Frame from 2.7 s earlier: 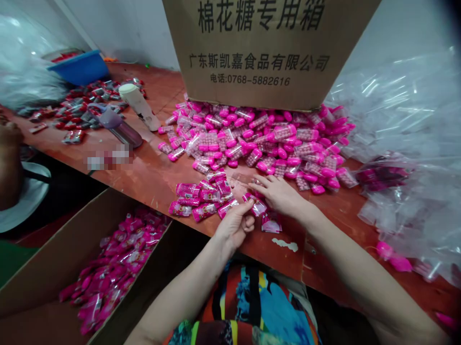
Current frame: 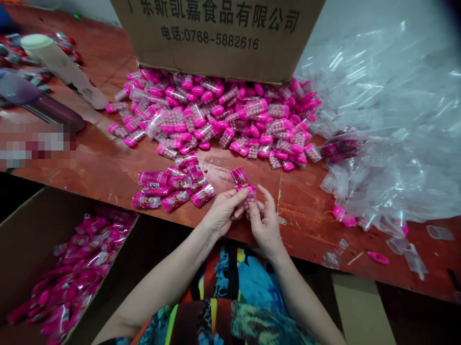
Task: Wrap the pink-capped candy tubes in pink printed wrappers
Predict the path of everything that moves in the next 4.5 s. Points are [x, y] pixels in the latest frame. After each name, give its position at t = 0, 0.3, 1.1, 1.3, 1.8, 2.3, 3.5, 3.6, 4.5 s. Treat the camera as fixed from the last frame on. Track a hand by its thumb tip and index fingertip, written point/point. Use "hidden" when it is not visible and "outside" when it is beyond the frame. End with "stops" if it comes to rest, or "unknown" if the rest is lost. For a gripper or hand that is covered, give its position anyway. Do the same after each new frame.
pink-capped candy tube: [251, 198] [248, 201] [249, 199] [247, 205] [247, 198] [208, 158] stops
pink printed wrapper: [241, 179] [237, 181] [240, 183] [240, 185] [241, 193] [208, 158] stops
pink-capped candy tube: hidden hidden hidden hidden hidden hidden hidden [235, 149] [247, 186]
pink printed wrapper: hidden hidden hidden hidden hidden [246, 197] [225, 181] [226, 182] [234, 179]
left hand: [251, 190]/[250, 201] [248, 188]/[244, 203] [250, 193]/[245, 206] [250, 199]/[249, 211] [249, 198]/[245, 211] [205, 178]/[223, 186] [226, 177]/[221, 191] [227, 178]/[222, 192] [237, 178]/[238, 192]
right hand: [250, 205]/[256, 187] [247, 203]/[250, 187] [245, 204]/[250, 189] [251, 199]/[249, 189] [242, 210]/[245, 195] [249, 205]/[249, 193] [231, 157]/[226, 160] [232, 141]/[233, 143] [242, 184]/[245, 184]

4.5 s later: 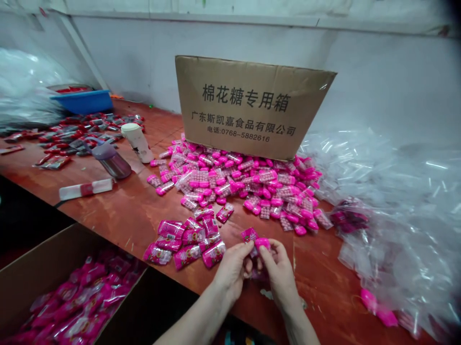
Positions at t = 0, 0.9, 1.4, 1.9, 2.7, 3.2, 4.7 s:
pink-capped candy tube: [263, 247] [267, 256] [267, 259] [263, 259] [214, 226] [229, 226] [229, 226]
pink printed wrapper: [250, 238] [254, 238] [256, 237] [252, 237] [214, 224] [229, 226] [229, 226]
pink printed wrapper: hidden hidden hidden hidden [262, 264] [262, 264] [264, 253]
left hand: [256, 239]/[257, 255] [259, 238]/[256, 249] [268, 246]/[265, 263] [265, 248]/[261, 262] [222, 236]/[234, 240] [255, 274]/[263, 260] [272, 257]/[264, 269]
right hand: [261, 246]/[263, 245] [269, 258]/[268, 252] [267, 263]/[271, 244] [268, 265]/[262, 249] [269, 234]/[263, 227] [261, 215]/[266, 212] [273, 260]/[280, 250]

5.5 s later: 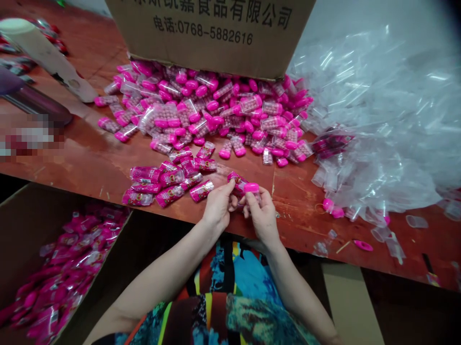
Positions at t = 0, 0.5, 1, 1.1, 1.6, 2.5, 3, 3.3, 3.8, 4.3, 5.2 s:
pink-capped candy tube: [253, 193] [253, 195] [248, 196] [248, 196] [242, 195] [223, 189] [186, 167] stops
pink printed wrapper: [237, 182] [237, 184] [237, 183] [238, 183] [232, 179] [222, 187] [186, 167] stops
pink-capped candy tube: [238, 146] [238, 146] [238, 146] [238, 146] [238, 146] [238, 146] [238, 146] [238, 146] [238, 146] [238, 146] [251, 170]
pink printed wrapper: hidden hidden hidden hidden hidden [239, 192] [235, 192] [237, 192] [236, 186] [225, 175] [223, 176]
left hand: [238, 177]/[234, 192] [238, 180]/[235, 191] [248, 187]/[243, 202] [250, 189]/[244, 203] [245, 187]/[240, 201] [219, 178]/[226, 191] [228, 188]/[232, 200] [244, 193]/[240, 195] [241, 183]/[236, 195] [228, 173]/[223, 185] [227, 174]/[220, 183]
right hand: [248, 193]/[249, 190] [248, 195]/[254, 183] [243, 197]/[245, 185] [242, 199]/[248, 183] [240, 204]/[246, 187] [238, 200]/[241, 183] [240, 196]/[238, 194] [245, 195]/[243, 188] [244, 185]/[243, 177] [240, 164]/[231, 161] [254, 169]/[250, 168]

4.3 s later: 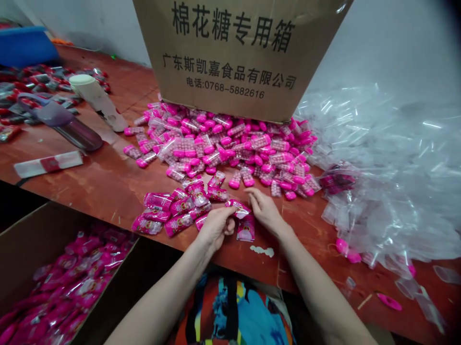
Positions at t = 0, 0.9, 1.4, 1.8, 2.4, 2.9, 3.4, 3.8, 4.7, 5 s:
pink-capped candy tube: [247, 176] [261, 202] [256, 221] [250, 228] [253, 228] [256, 228] [244, 220] [170, 184] stops
pink printed wrapper: [238, 208] [235, 209] [238, 213] [237, 212] [240, 215] [251, 220] [242, 216] [170, 184] stops
pink printed wrapper: hidden hidden hidden hidden hidden hidden hidden [245, 229] [256, 219] [254, 226]
left hand: [241, 206]/[235, 218] [239, 207]/[231, 215] [240, 207]/[230, 217] [249, 215]/[243, 231] [258, 225]/[253, 240] [262, 231]/[261, 245] [243, 215]/[243, 228] [226, 214]/[234, 216] [255, 229]/[252, 215] [260, 229]/[252, 241]
right hand: [251, 196]/[242, 191] [264, 201]/[260, 199] [255, 227]/[252, 225] [251, 234]/[248, 231] [250, 237]/[254, 215] [259, 234]/[259, 214] [246, 232]/[245, 215] [237, 185]/[228, 178] [261, 227]/[268, 223] [260, 230]/[265, 224]

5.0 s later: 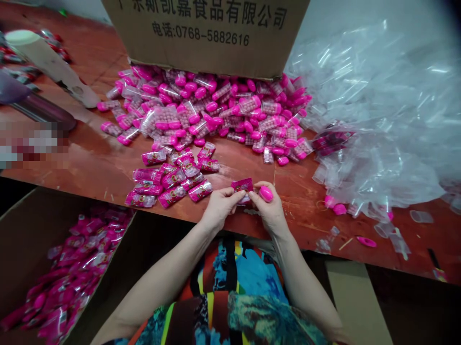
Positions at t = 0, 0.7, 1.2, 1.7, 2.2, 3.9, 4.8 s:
pink-capped candy tube: [266, 194] [265, 190] [248, 198] [250, 199] [248, 197] [246, 196] [244, 197]
pink printed wrapper: [243, 189] [236, 188] [241, 187] [231, 188] [235, 184] stops
left hand: [248, 191]/[242, 203] [238, 180]/[235, 190] [239, 179]/[239, 196] [248, 190]/[245, 206] [241, 184]/[239, 203] [246, 185]/[243, 200] [245, 189]/[242, 205]
right hand: [250, 193]/[255, 188] [255, 191]/[257, 187] [246, 198]/[247, 188] [242, 205]/[246, 186] [244, 199]/[249, 193] [242, 204]/[246, 190] [247, 196]/[247, 186]

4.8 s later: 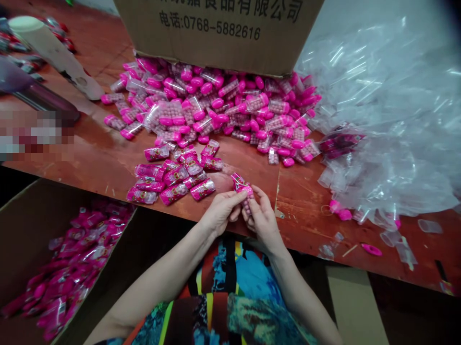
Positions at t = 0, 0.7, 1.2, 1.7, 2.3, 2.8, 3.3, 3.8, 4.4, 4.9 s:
pink-capped candy tube: [247, 197] [245, 203] [249, 203] [246, 193] [187, 162] [182, 154] stops
pink printed wrapper: [239, 182] [237, 184] [242, 189] [243, 187] [186, 160] [182, 154] stops
pink-capped candy tube: hidden hidden hidden hidden hidden hidden hidden hidden [266, 141] [266, 171]
pink printed wrapper: hidden hidden hidden hidden [237, 193] [237, 193] [233, 185] [245, 168] [239, 183] [229, 184]
left hand: [249, 190]/[246, 206] [248, 195]/[250, 206] [250, 198]/[250, 212] [250, 193]/[249, 209] [180, 164]/[201, 168] [231, 205]/[242, 192] [231, 193]/[236, 188] [241, 179]/[237, 170] [246, 189]/[232, 198] [227, 177]/[224, 194]
right hand: [251, 197]/[250, 187] [247, 206]/[252, 188] [252, 199]/[249, 187] [251, 202]/[249, 188] [237, 167]/[231, 162] [213, 136]/[206, 128] [228, 155]/[223, 155] [249, 175]/[251, 166] [268, 148]/[258, 138] [263, 172]/[263, 168]

